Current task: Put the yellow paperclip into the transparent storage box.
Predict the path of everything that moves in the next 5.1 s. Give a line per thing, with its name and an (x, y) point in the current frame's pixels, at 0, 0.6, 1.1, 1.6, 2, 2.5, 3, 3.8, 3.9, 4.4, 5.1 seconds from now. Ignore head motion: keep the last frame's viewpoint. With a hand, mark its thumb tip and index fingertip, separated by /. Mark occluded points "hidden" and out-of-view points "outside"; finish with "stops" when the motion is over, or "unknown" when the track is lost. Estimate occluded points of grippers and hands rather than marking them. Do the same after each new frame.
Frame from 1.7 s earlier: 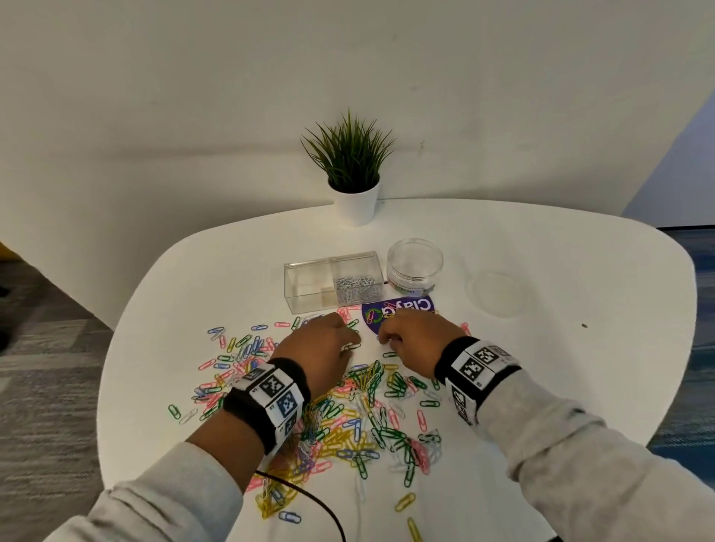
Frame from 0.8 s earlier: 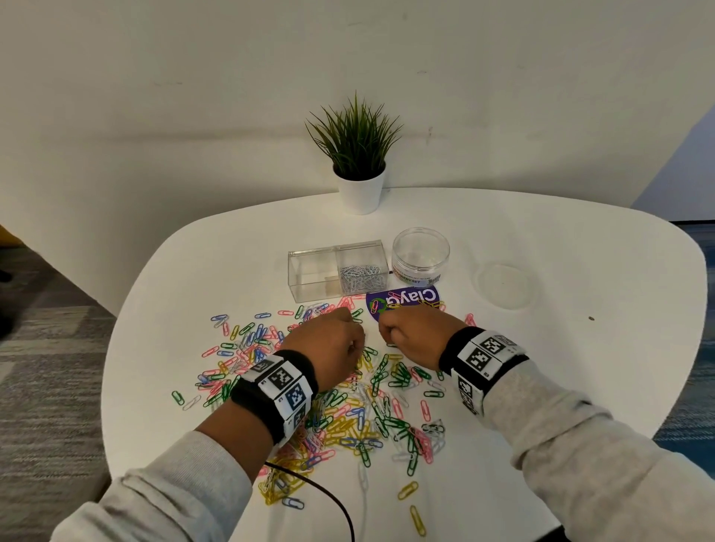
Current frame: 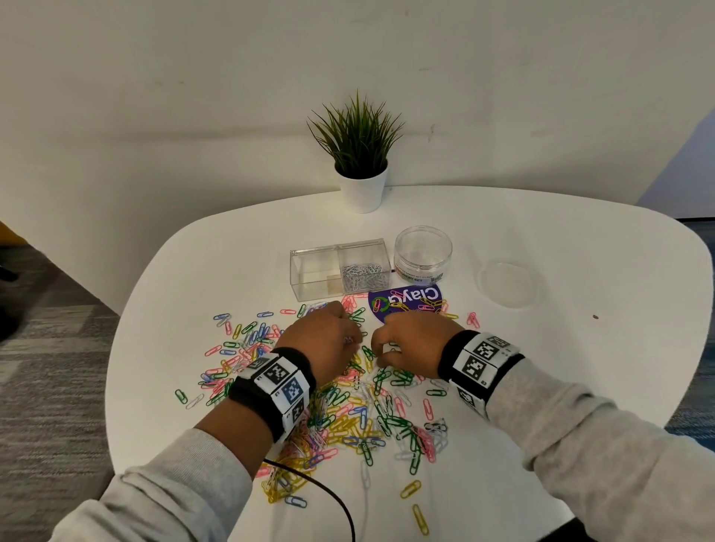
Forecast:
white paperclip: (391, 348) (393, 345) (410, 301) hidden hidden hidden hidden hidden hidden hidden hidden
left hand: (358, 342)/(363, 340) (352, 343)/(354, 340) (356, 338)/(352, 339) (327, 328)/(338, 340) (375, 363)/(379, 364) (364, 369)/(362, 373) (346, 344)/(355, 337) (414, 392)/(411, 388) (412, 389)/(412, 390) (349, 318)/(348, 333) (352, 240)/(360, 236)
right hand: (374, 361)/(374, 356) (380, 354)/(381, 345) (413, 312)/(421, 310) (406, 339)/(401, 343) (396, 369)/(390, 359) (407, 348)/(416, 345) (417, 353)/(404, 355) (421, 382)/(416, 383) (423, 379)/(419, 381) (418, 372)/(422, 368) (380, 238)/(366, 240)

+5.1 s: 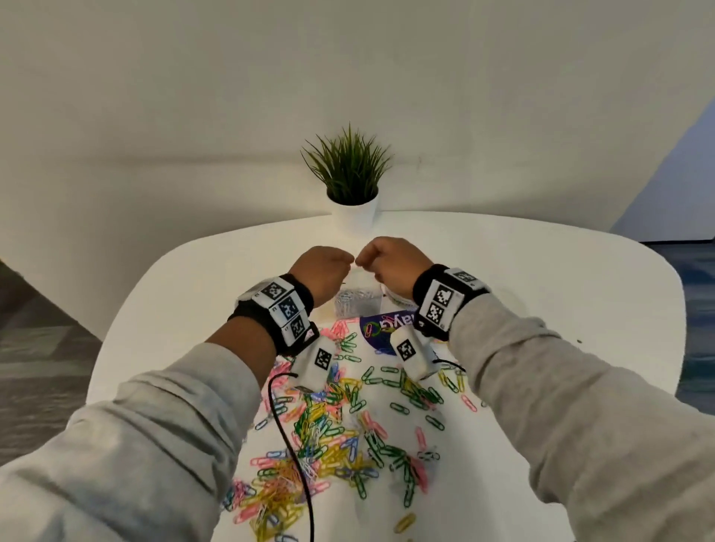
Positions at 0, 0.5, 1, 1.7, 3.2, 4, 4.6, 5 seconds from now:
white paperclip: (360, 510) (360, 510) (360, 510) (387, 487) hidden hidden hidden hidden
left hand: (344, 267)/(352, 262) (399, 415)/(422, 407) (411, 452)/(406, 446) (401, 487)/(396, 478) (350, 505)/(353, 503) (336, 435)/(328, 444) (345, 272)/(349, 264) (323, 301)/(338, 298)
right hand: (372, 265)/(358, 267) (440, 410)/(448, 407) (463, 418)/(465, 416) (440, 433)/(445, 435) (429, 487)/(434, 469) (429, 464)/(434, 464) (374, 282)/(379, 282) (372, 262)/(361, 256)

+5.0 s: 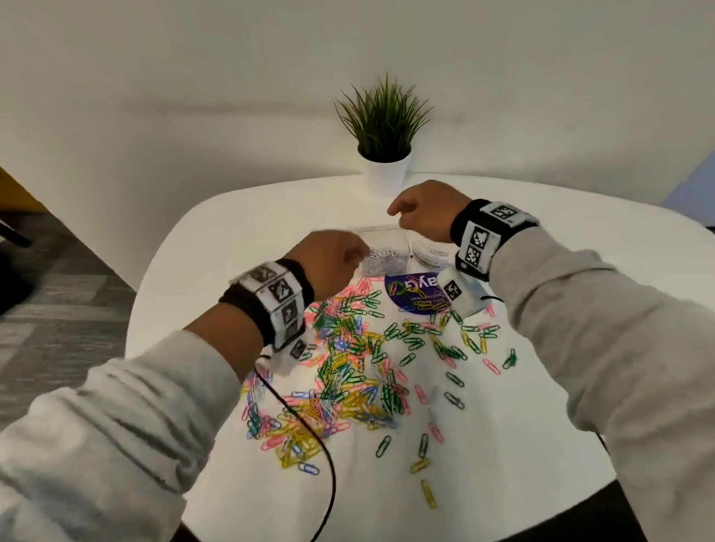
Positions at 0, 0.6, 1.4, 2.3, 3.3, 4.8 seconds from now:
left hand: (352, 254)/(367, 253) (346, 443)/(366, 424) (303, 436)/(329, 422) (309, 431)/(323, 416) (303, 417)/(305, 416) (262, 402)/(262, 414)
right hand: (403, 218)/(391, 212) (445, 407)/(431, 389) (418, 411)/(430, 403) (396, 421)/(389, 413) (412, 423)/(424, 423) (391, 414)/(372, 403)

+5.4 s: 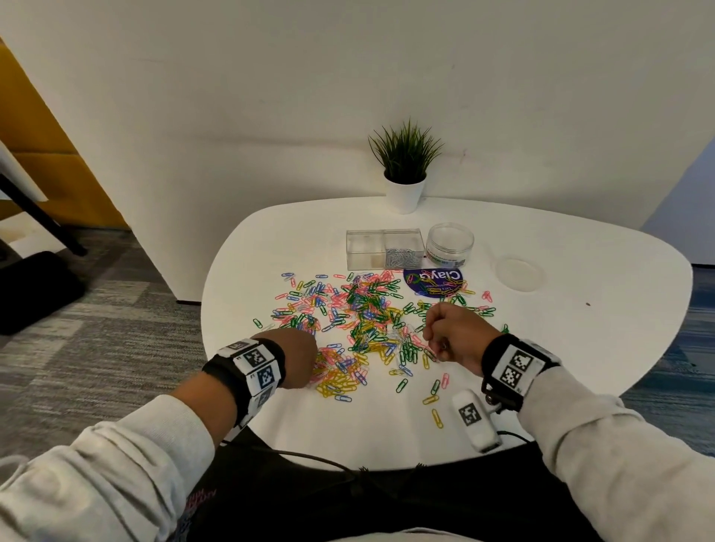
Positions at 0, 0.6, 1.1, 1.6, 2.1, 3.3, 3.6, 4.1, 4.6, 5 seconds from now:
white paperclip: hidden (417, 346) (406, 358) hidden hidden hidden hidden hidden hidden hidden
left hand: (301, 368)/(289, 373) (300, 381)/(292, 379) (301, 379)/(296, 377) (323, 335)/(310, 349) (345, 274)/(344, 285) (361, 337)/(371, 332) (392, 326)/(396, 323) (382, 321)/(381, 327) (394, 335)/(400, 333) (389, 327)/(386, 332)
right hand: (437, 338)/(429, 326) (412, 357)/(405, 352) (397, 356)/(391, 359) (412, 278)/(416, 278) (399, 235)/(392, 237) (418, 333)/(414, 324) (416, 324)/(415, 323) (409, 327)/(413, 328) (421, 321)/(417, 316) (399, 346)/(399, 337)

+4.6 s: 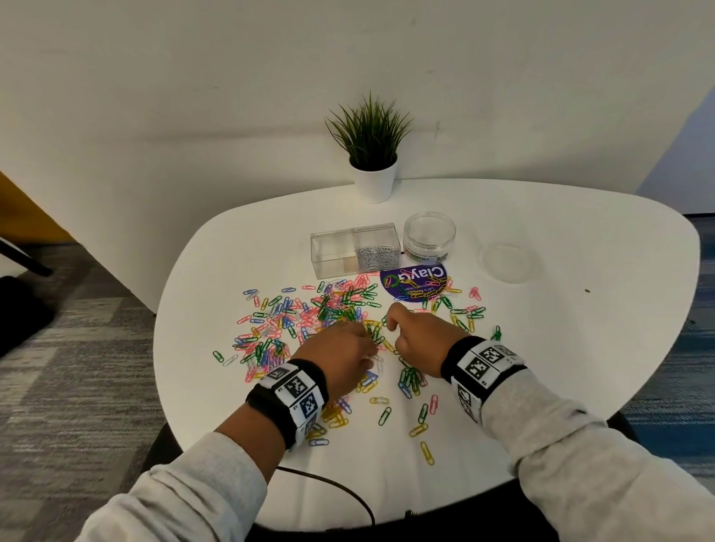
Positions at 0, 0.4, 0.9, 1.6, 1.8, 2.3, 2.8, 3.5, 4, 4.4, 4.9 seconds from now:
left hand: (372, 356)/(379, 350) (364, 349)/(362, 354) (348, 267)/(351, 267) (342, 249)/(356, 237) (345, 276)/(350, 246) (345, 279)/(354, 242) (296, 344)/(307, 336) (309, 384)/(331, 370) (315, 368)/(315, 363) (317, 356)/(314, 362) (322, 361)/(332, 361)
right hand: (401, 337)/(396, 331) (378, 370)/(377, 356) (383, 366)/(376, 360) (393, 252)/(390, 251) (379, 238)/(370, 235) (455, 289)/(448, 292) (456, 302)/(458, 300) (461, 304)/(462, 307) (456, 318)/(468, 316) (409, 312)/(395, 310) (373, 359)/(367, 364)

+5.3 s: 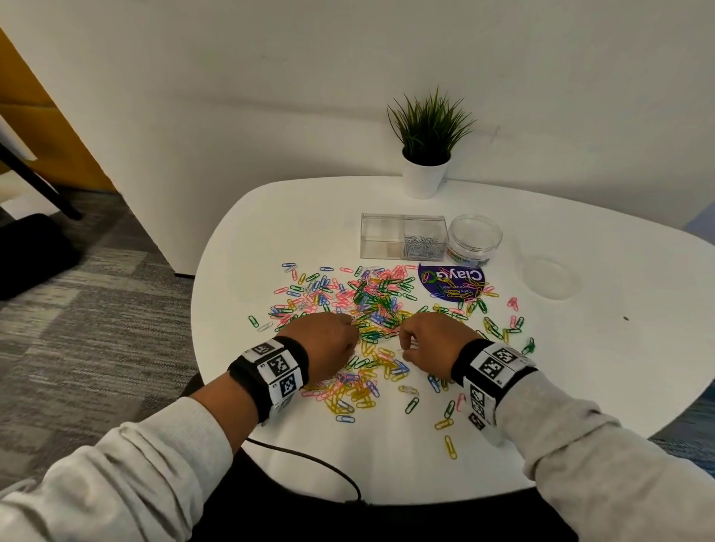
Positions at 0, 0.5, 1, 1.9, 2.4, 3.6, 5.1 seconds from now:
left hand: (355, 342)/(349, 349) (359, 347)/(362, 350) (347, 318)/(346, 326) (364, 246)/(363, 258) (417, 216)/(420, 218) (322, 343)/(333, 335) (292, 333)/(296, 337)
right hand: (401, 351)/(403, 348) (418, 314)/(412, 315) (394, 320)/(388, 327) (431, 225)/(425, 224) (506, 309)/(505, 299) (374, 332)/(372, 316) (364, 315)/(358, 308)

